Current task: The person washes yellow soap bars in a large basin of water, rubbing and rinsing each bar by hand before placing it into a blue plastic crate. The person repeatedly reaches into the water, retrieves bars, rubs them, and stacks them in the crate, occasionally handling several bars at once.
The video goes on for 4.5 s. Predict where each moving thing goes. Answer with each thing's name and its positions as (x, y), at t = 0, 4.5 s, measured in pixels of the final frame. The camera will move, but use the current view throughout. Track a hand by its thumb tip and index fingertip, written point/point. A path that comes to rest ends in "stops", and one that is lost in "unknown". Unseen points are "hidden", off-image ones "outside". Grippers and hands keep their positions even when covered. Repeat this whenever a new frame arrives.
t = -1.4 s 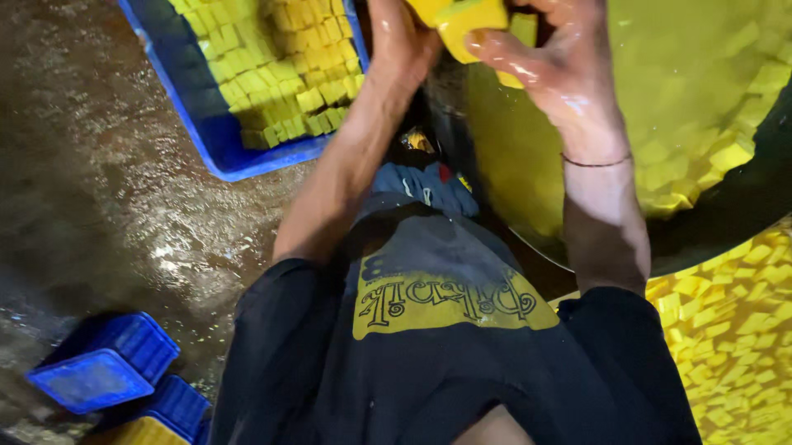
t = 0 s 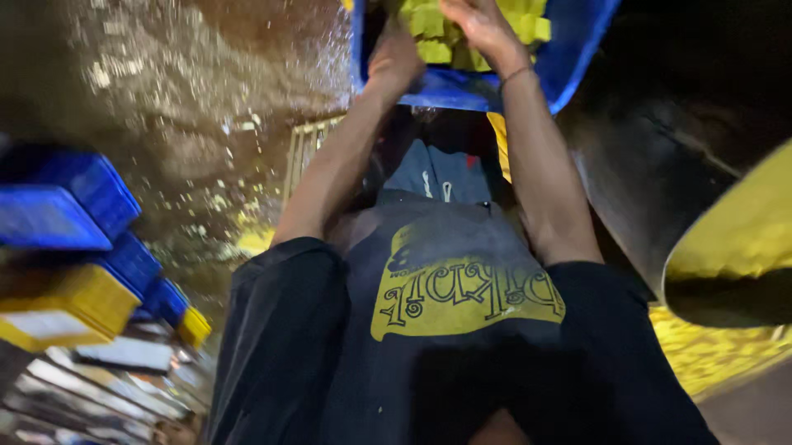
left hand: (422, 43)/outside outside

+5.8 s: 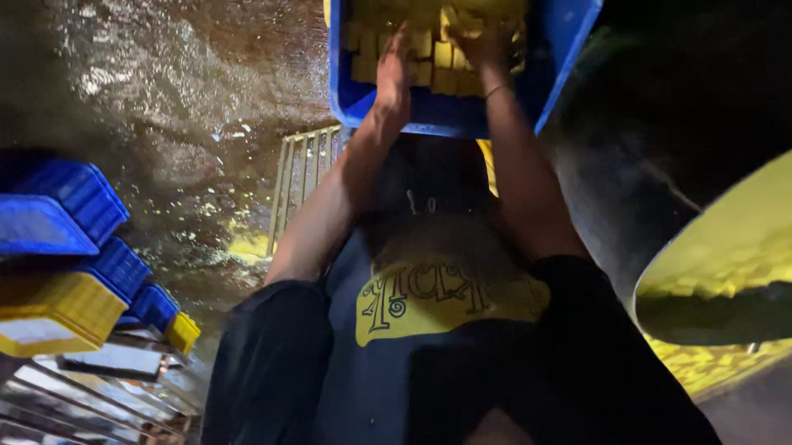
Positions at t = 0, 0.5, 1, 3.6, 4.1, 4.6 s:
left hand: outside (479, 17)/outside (657, 148)/(673, 142) unknown

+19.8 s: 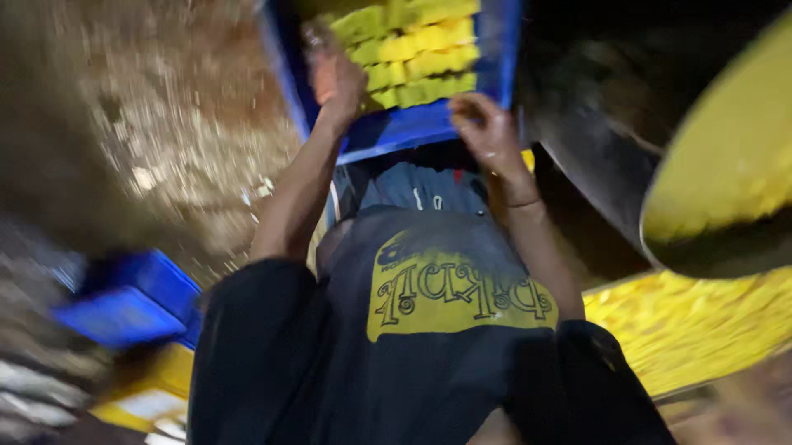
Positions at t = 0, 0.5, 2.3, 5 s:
bunch of yellow soap bars: hidden hidden outside (757, 44)
right hand: (454, 110)/(454, 95) (745, 206)/(768, 191) (780, 103)/outside unknown

